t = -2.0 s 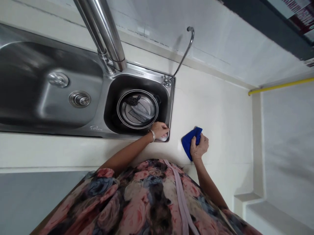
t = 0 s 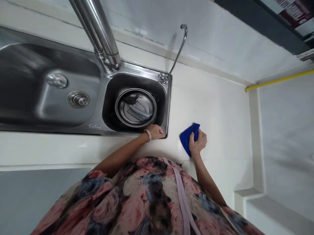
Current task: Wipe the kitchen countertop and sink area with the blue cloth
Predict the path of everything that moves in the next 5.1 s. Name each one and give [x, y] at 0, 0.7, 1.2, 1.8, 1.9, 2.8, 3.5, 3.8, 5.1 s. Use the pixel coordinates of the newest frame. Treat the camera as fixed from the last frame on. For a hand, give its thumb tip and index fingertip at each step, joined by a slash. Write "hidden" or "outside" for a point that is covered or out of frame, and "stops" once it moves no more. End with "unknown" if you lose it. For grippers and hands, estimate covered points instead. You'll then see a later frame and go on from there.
left hand: [163, 136]/[162, 136] [165, 134]/[163, 136] [164, 125]/[164, 127] [165, 137]/[163, 136] [164, 138]/[163, 137] [165, 136]/[164, 136] [167, 126]/[166, 128] [187, 137]/[183, 136] [186, 133]/[180, 144]
right hand: [192, 133]/[197, 129] [192, 131]/[197, 127] [192, 131]/[197, 127] [192, 131]/[197, 126] [192, 131]/[197, 126] [192, 131]/[197, 127] [192, 131]/[197, 126] [192, 130]/[196, 126] [202, 132]/[201, 129]

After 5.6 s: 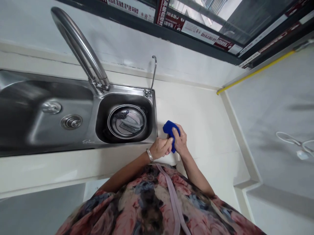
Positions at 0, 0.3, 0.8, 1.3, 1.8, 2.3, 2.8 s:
blue cloth: [172, 133] [176, 143] [174, 143] [174, 144] stops
left hand: [175, 139]/[170, 154] [172, 134]/[169, 148] [172, 133]/[168, 148] [172, 137]/[165, 148] stops
right hand: [172, 129]/[169, 128] [181, 132]/[176, 133] [174, 138]/[172, 134] [169, 140]/[172, 139] [168, 137]/[169, 136] [168, 139]/[169, 137] [167, 138]/[167, 135]

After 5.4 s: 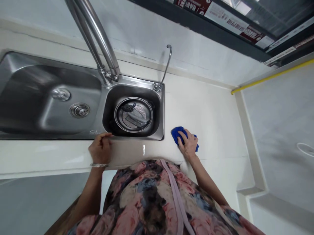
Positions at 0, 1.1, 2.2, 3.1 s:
blue cloth: [184, 137] [173, 100] [123, 141] [164, 141]
left hand: [104, 138]/[108, 135] [95, 151]/[101, 147] [97, 157]/[104, 156] [91, 152]/[97, 150]
right hand: [178, 138]/[178, 133] [168, 98]/[169, 95] [112, 147]/[110, 143] [156, 149]/[154, 145]

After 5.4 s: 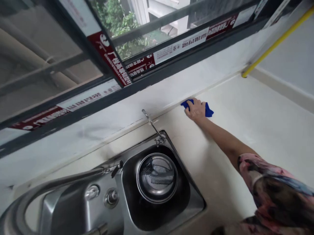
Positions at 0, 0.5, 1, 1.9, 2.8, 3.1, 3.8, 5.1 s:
blue cloth: [197, 108] [174, 119] [178, 116] [161, 122] [193, 110] [171, 119] [196, 108] [167, 119]
right hand: [187, 108]/[187, 103] [163, 122]/[163, 118] [168, 119]/[165, 116] [151, 129]/[150, 127] [179, 112]/[178, 108] [159, 123]/[158, 120] [185, 107]/[183, 104] [157, 124]/[155, 121]

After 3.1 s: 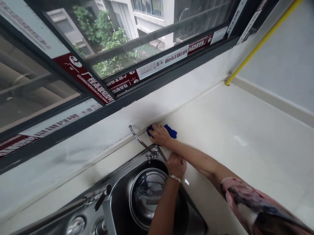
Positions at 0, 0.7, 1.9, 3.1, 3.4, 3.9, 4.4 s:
blue cloth: [162, 131] [186, 118] [158, 132] [202, 128] [191, 112] [209, 103] [199, 103]
left hand: [179, 159]/[181, 157] [179, 159]/[184, 159] [176, 158]/[178, 158] [178, 148]/[181, 150] [177, 149]/[181, 152] stops
right hand: [150, 137]/[150, 133] [176, 118]/[174, 115] [148, 138]/[146, 134] [191, 131]/[188, 125] [182, 114]/[179, 112] [204, 95]/[201, 94] [192, 97]/[193, 93]

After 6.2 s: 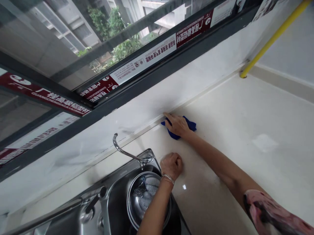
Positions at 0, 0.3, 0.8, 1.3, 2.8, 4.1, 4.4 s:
blue cloth: [179, 127] [178, 127] [178, 127] [177, 126] [208, 107] outside outside
left hand: [175, 160]/[179, 161] [176, 160]/[180, 161] [176, 160]/[180, 161] [166, 152]/[171, 152] [164, 151]/[169, 152] [174, 144]/[172, 140] unknown
right hand: [166, 120]/[164, 113] [166, 121]/[165, 112] [165, 120]/[164, 113] [166, 118]/[163, 113] [193, 101]/[196, 98] outside outside

